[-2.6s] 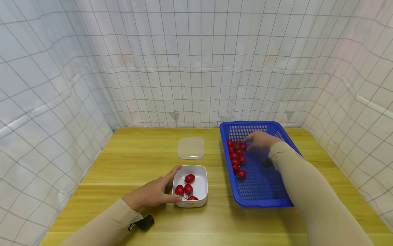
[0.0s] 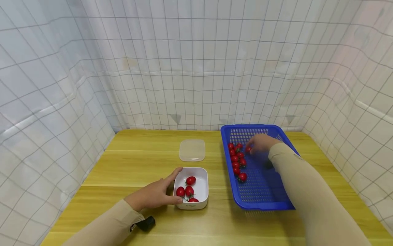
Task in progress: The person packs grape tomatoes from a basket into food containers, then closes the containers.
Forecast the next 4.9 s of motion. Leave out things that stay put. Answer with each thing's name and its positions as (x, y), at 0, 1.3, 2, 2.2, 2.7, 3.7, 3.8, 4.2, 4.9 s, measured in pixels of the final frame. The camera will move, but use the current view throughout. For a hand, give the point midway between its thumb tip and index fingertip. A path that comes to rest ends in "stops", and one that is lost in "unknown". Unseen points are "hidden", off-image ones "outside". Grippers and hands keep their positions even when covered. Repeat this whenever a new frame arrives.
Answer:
red grape tomato: (249, 150) (197, 159) (189, 166) (188, 168) (187, 172) (199, 184) stops
right hand: (242, 151) (190, 162) (182, 168) (181, 170) (180, 173) (189, 154) (199, 142) (230, 138) (235, 146)

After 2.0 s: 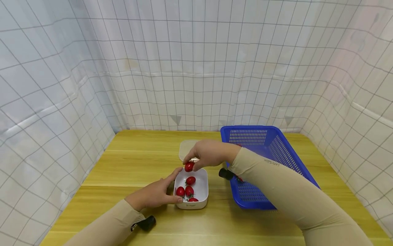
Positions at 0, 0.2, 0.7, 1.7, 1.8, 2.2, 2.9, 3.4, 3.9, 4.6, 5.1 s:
red grape tomato: (189, 166) (188, 168) (187, 171) (199, 184) stops
right hand: (182, 167) (181, 169) (179, 172) (189, 153) (199, 142) (229, 139) (234, 147) (235, 148) (235, 150) (235, 150) (239, 146)

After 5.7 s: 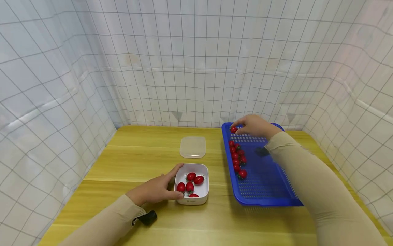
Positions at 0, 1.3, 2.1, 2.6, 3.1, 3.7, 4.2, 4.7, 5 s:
red grape tomato: (234, 129) (191, 168) (189, 170) (184, 178) stops
right hand: (227, 131) (184, 169) (183, 171) (184, 164) (219, 135) (233, 145) (236, 153) (238, 160) (239, 162)

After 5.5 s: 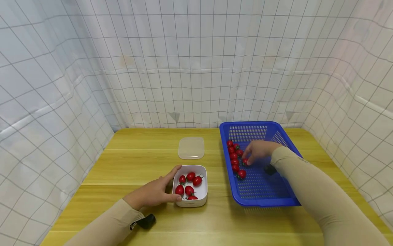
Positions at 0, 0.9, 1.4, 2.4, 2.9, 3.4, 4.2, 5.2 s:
red grape tomato: (245, 161) (245, 162) (246, 160) (212, 148) (195, 159) (190, 164) (189, 168) (182, 185)
right hand: (239, 163) (239, 163) (239, 161) (204, 151) (187, 162) (183, 168) (180, 171) (217, 137)

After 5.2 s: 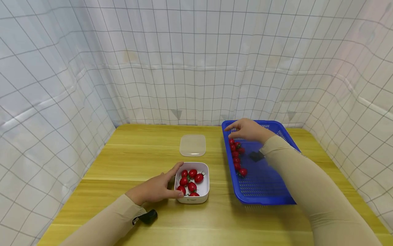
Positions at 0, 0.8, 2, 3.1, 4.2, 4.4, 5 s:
red grape tomato: (241, 150) (241, 150) (242, 153) (242, 153) (245, 143) (243, 137) (218, 139)
right hand: (219, 135) (236, 151) (236, 154) (236, 154) (238, 145) (237, 139) (211, 141)

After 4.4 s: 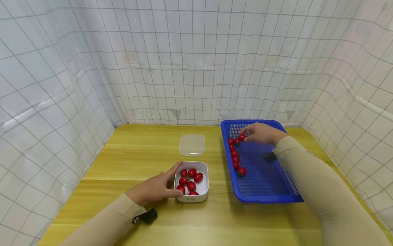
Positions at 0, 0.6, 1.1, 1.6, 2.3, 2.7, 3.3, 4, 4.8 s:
red grape tomato: (242, 137) (216, 138) (194, 153) (188, 158) (187, 160) (186, 162) (192, 177) stops
right hand: (235, 138) (209, 140) (188, 155) (182, 159) (180, 161) (180, 163) (196, 136) (231, 141) (236, 143)

